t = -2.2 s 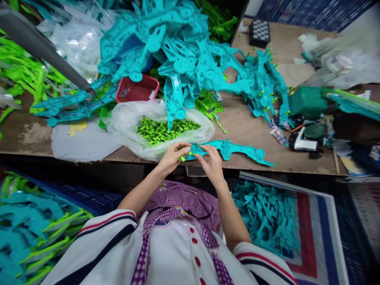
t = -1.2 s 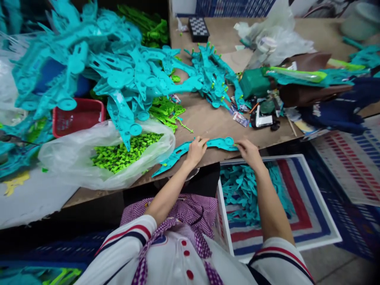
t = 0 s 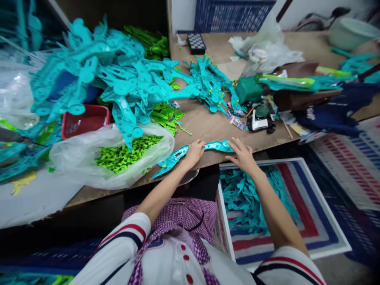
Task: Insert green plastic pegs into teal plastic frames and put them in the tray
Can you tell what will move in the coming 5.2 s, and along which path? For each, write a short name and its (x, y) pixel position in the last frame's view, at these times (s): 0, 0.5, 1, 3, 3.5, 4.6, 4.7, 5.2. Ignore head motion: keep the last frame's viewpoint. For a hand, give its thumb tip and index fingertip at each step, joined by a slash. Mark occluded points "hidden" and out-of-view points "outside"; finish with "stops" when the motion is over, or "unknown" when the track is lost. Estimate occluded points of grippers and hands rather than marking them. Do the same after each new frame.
teal plastic frame: (199, 148) (230, 130) (215, 82) hidden hidden hidden hidden hidden
handful of green pegs: hidden (160, 172) (164, 187) (186, 161) (193, 162) hidden hidden hidden
left hand: (202, 146)/(207, 144) (171, 166)/(172, 164) (172, 181)/(172, 180) (189, 153)/(188, 153) (199, 153)/(198, 158) (200, 147)/(203, 148) stops
right hand: (227, 152)/(226, 142) (254, 151)/(258, 148) (207, 86)/(217, 79) (191, 163)/(188, 163) (197, 162)/(197, 158) (227, 121)/(228, 123) (228, 121)/(228, 123) (224, 122)/(225, 125)

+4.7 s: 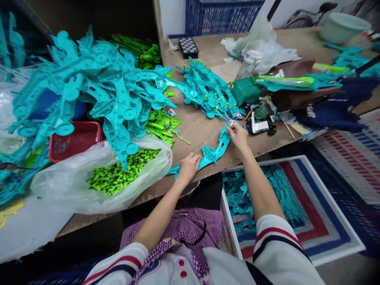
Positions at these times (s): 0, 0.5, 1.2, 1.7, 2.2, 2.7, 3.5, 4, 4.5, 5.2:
teal plastic frame: (208, 155) (208, 155) (208, 163) (208, 163) (207, 154) (208, 155) (210, 154) (208, 153) (227, 153) (208, 84)
handful of green pegs: hidden hidden (176, 178) (169, 168) hidden hidden hidden (165, 175) (155, 178) (157, 177)
left hand: (200, 158)/(203, 159) (200, 160)/(203, 160) (178, 167)/(182, 163) (172, 160)/(174, 159) (175, 180)/(174, 172) (170, 173)/(170, 167) (172, 173)/(170, 173) (171, 175)/(171, 171) (162, 174)/(162, 169) (165, 174)/(166, 173)
right hand: (227, 127)/(228, 130) (224, 129)/(225, 131) (179, 175)/(178, 172) (179, 143)/(180, 146) (186, 159)/(188, 163) (181, 167)/(179, 166) (178, 170)/(176, 170) (211, 160)/(205, 146) (234, 159)/(230, 145) (177, 91)/(180, 76)

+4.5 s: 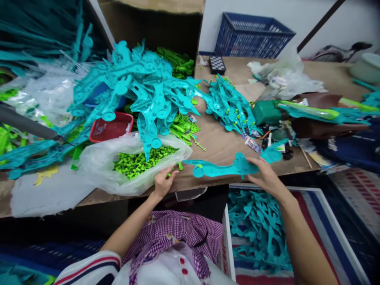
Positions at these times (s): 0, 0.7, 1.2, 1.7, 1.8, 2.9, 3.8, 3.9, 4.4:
teal plastic frame: (240, 165) (233, 99) hidden hidden hidden hidden hidden hidden hidden
teal plastic frame: (204, 96) (204, 96) (208, 97) (225, 177) (225, 175) (221, 171) (220, 168) (220, 165) (220, 164)
handful of green pegs: (170, 173) (172, 174) (170, 174) (180, 182) (183, 177) (170, 180) hidden hidden hidden
left hand: (177, 172)/(177, 167) (180, 172)/(180, 172) (178, 170)/(177, 175) (184, 173)/(187, 170) (187, 168)/(189, 164) (181, 177)/(181, 176) (189, 183)/(188, 174) stops
right hand: (248, 173)/(245, 159) (204, 101)/(209, 88) (213, 109)/(222, 107) (214, 184)/(214, 186) (213, 183)/(212, 184) (203, 155)/(197, 148) (189, 170)/(187, 168) (187, 170)/(185, 169) (185, 171)/(183, 169)

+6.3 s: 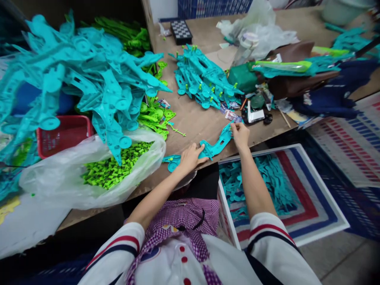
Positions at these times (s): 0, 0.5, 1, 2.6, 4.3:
left hand: (207, 159)/(204, 146) (208, 158)/(205, 146) (205, 160)/(204, 144) (144, 205)/(154, 203) (141, 210)/(149, 199)
right hand: (231, 123)/(229, 125) (228, 124)/(229, 127) (227, 127)/(227, 127) (86, 72)/(85, 63) (151, 205)/(151, 190)

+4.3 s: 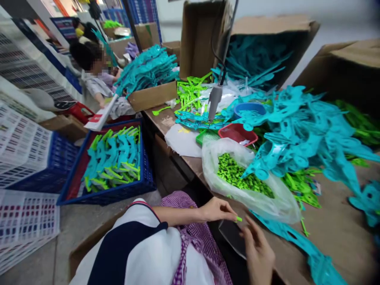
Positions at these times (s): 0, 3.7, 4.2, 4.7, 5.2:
teal plastic frame: (313, 257) (313, 257) (313, 257) (313, 257) (321, 269)
small green peg: (239, 219) hidden hidden outside (321, 248)
white and red booklet: (102, 113) (247, 209) hidden hidden hidden
left hand: (237, 219)/(234, 217) (218, 198)/(225, 189) unknown
right hand: (241, 227)/(244, 218) (277, 271)/(264, 244) unknown

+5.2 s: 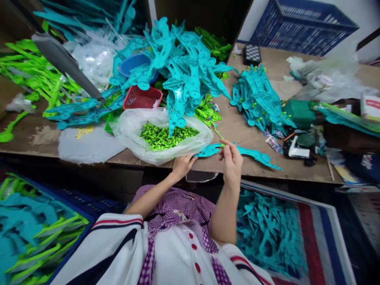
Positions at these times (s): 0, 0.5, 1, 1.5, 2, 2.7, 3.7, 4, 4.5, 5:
teal plastic frame: (235, 150) (236, 152) (236, 153) (235, 153) (236, 154) (239, 154) (239, 154) (239, 153) (238, 154) (237, 158)
left hand: (196, 158)/(195, 154) (196, 159)/(197, 155) (196, 159)/(196, 156) (195, 159)/(196, 156) (196, 159)/(196, 157) (200, 144)/(214, 146) (237, 157)/(240, 152) (237, 157)/(240, 152) (237, 157)/(240, 152) (235, 168)/(241, 156)
right hand: (224, 144)/(219, 138) (211, 152)/(208, 151) (206, 153)/(203, 153) (208, 158)/(205, 157) (207, 158)/(205, 159) (207, 161)/(203, 155) (280, 164)/(277, 165) (277, 166)/(275, 166) (272, 168)/(271, 168) (267, 178)/(275, 168)

